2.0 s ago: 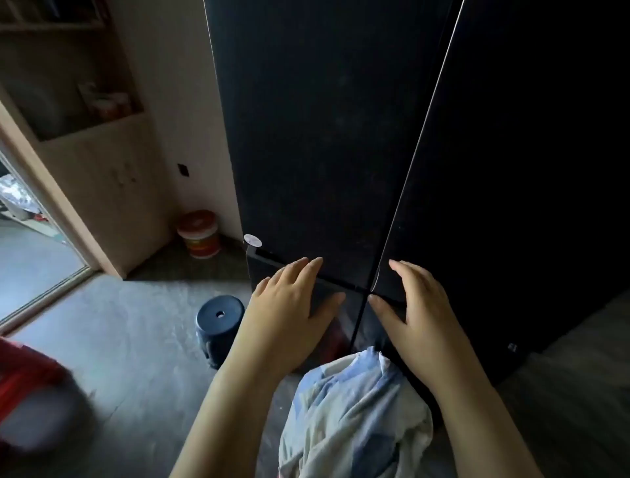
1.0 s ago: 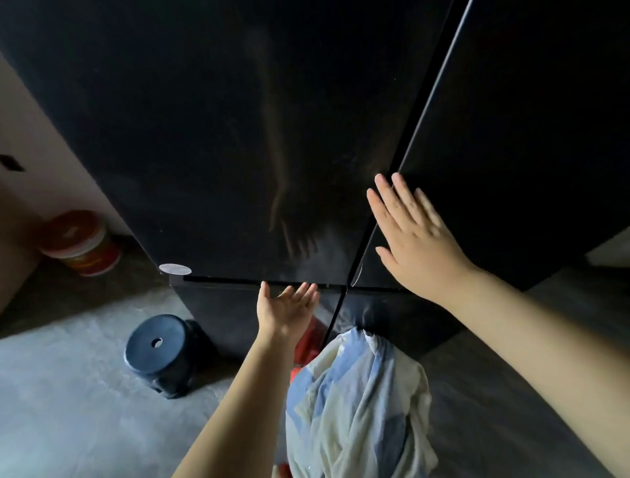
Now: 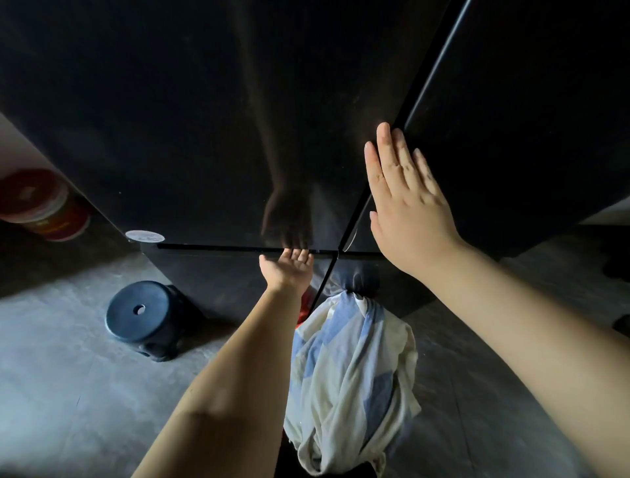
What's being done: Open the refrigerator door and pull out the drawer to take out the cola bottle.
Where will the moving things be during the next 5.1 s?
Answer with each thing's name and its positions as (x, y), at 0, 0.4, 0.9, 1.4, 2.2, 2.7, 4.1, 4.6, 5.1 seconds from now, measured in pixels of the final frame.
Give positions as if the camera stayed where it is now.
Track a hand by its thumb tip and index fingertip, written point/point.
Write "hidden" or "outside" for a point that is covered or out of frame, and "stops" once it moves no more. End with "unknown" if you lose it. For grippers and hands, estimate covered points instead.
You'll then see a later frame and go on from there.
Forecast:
black refrigerator door: (231, 103) (212, 108) (208, 123) (197, 89) outside (213, 141) hidden outside outside
left hand: (268, 252)/(295, 251) (265, 257)/(294, 256) (254, 271)/(290, 274) (284, 275)/(293, 288) (364, 197)/(394, 162) (300, 340)/(337, 276) outside outside outside
right hand: (381, 198)/(378, 139) (380, 204)/(380, 142) (357, 250)/(372, 185) (342, 250)/(391, 185) (346, 282)/(383, 206) (342, 368)/(375, 296) outside outside (30, 402)/outside

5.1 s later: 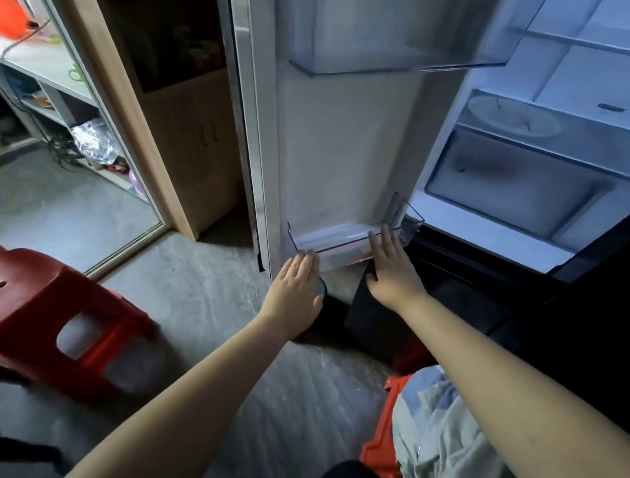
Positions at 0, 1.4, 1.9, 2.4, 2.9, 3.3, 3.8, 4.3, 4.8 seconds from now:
black refrigerator door: (345, 123) (395, 116) stops
clear refrigerator drawer: (517, 187) (517, 187) (517, 187) (481, 220) (492, 206) (505, 199) (519, 187) stops
left hand: (324, 289)/(316, 246) (500, 199)/(479, 173) (478, 141)/(477, 163) (461, 149)/(479, 160) (457, 159)/(478, 171) (455, 174)/(476, 188) (478, 170)/(484, 191) (518, 169)/(510, 158) (500, 169)/(486, 174)
right hand: (370, 270)/(374, 226) (511, 218)/(525, 195) (552, 171)/(551, 180) (576, 180)/(550, 180) (582, 197)/(551, 195) (582, 219)/(551, 213) (576, 221)/(549, 224) (545, 189)/(546, 187) (522, 175)/(524, 170)

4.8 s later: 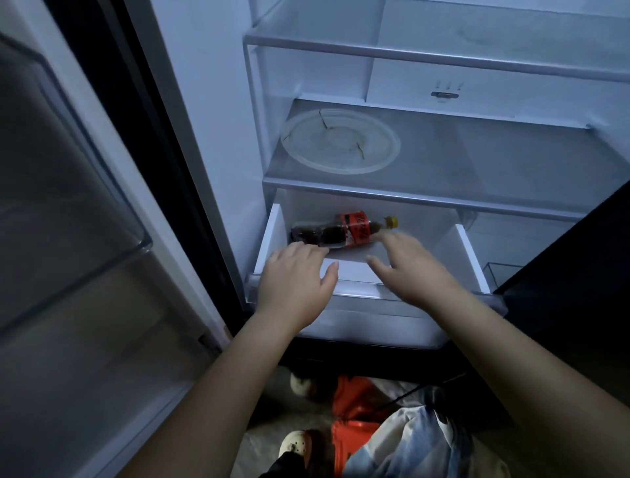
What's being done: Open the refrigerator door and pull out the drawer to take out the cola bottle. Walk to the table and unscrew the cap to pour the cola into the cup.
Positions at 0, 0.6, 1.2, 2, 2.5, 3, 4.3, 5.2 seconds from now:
cola bottle with red label: (341, 232) (337, 233) (342, 249) (371, 235) (380, 264) (374, 264) outside hidden
left hand: (333, 260)/(324, 251) (329, 263)/(321, 261) (329, 264)/(321, 265) (339, 263)/(316, 217) (357, 305)/(368, 219) (359, 289)/(362, 229) outside unknown
right hand: (367, 252)/(370, 232) (337, 253)/(338, 217) (352, 273)/(352, 237) (385, 256)/(387, 215) (397, 297)/(391, 236) (428, 306)/(427, 232) unknown

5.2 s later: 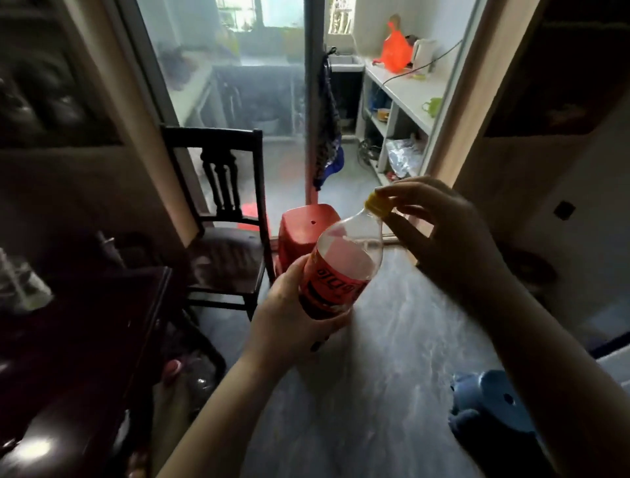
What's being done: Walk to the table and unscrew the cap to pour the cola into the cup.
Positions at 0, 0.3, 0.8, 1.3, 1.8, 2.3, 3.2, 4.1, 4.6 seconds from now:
cola bottle with red label: (333, 279) (248, 273) (163, 260) (68, 338) outside outside outside outside outside
yellow bottle cap: (379, 204) (259, 198) (149, 187) (29, 263) outside outside hidden outside outside
left hand: (350, 321)/(321, 256) (269, 304)/(229, 257) (199, 276)/(141, 253) (118, 337)/(34, 345) (26, 347)/outside outside outside outside outside
right hand: (382, 214)/(376, 194) (257, 196)/(255, 193) (149, 187)/(138, 181) (18, 265)/(15, 262) outside outside outside outside outside

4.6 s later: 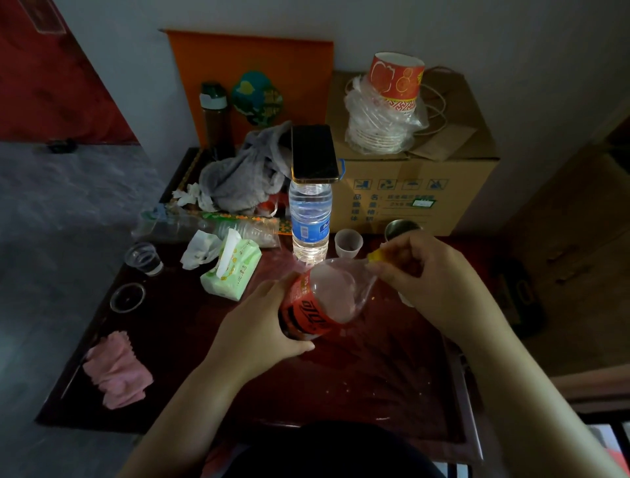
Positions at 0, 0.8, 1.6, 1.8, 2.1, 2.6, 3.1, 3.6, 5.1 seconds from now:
cola bottle with red label: (313, 306) (308, 310) (305, 312) (303, 311) (302, 309) (301, 307) (283, 302) stops
yellow bottle cap: (377, 259) (380, 273) (376, 274) (374, 274) (372, 273) (370, 271) (389, 294) (404, 312) (396, 326)
left hand: (318, 349)/(303, 270) (308, 356)/(303, 273) (305, 358)/(301, 275) (303, 356)/(299, 275) (301, 355)/(297, 276) (299, 353)/(295, 275) (290, 343)/(283, 272) (287, 337)/(278, 281) (281, 333)/(272, 283)
right hand: (368, 263)/(380, 250) (378, 297)/(367, 247) (371, 270)/(377, 258) (373, 282)/(364, 245) (372, 267)/(374, 252) (366, 279)/(363, 261) (408, 282)/(402, 270) (399, 317)/(399, 304) (387, 329)/(387, 321)

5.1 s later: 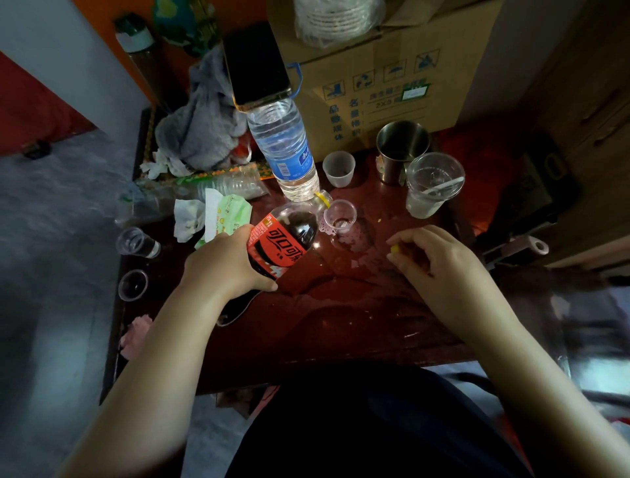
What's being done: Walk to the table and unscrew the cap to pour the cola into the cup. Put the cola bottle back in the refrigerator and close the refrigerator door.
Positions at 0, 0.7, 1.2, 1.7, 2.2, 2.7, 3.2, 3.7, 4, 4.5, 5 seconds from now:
cola bottle with red label: (270, 251) (269, 251) (270, 251) (271, 251) (269, 251) (270, 245) (284, 262) (264, 312) (204, 398) outside hidden
yellow bottle cap: (396, 250) (398, 251) (400, 250) (403, 251) (404, 251) (398, 250) (366, 187) (283, 242) (200, 348) hidden hidden
left hand: (280, 285)/(259, 236) (281, 287)/(258, 241) (281, 285)/(259, 242) (281, 284)/(260, 242) (279, 285)/(258, 239) (287, 281)/(264, 232) (307, 301)/(277, 227) (294, 350)/(243, 283) (243, 435)/(183, 362) outside unknown
right hand: (387, 256)/(384, 247) (388, 257)/(385, 248) (390, 258)/(387, 249) (394, 258)/(391, 249) (396, 257)/(392, 249) (390, 257)/(386, 248) (360, 202)/(355, 175) (283, 252)/(268, 229) (204, 361)/(168, 341) unknown

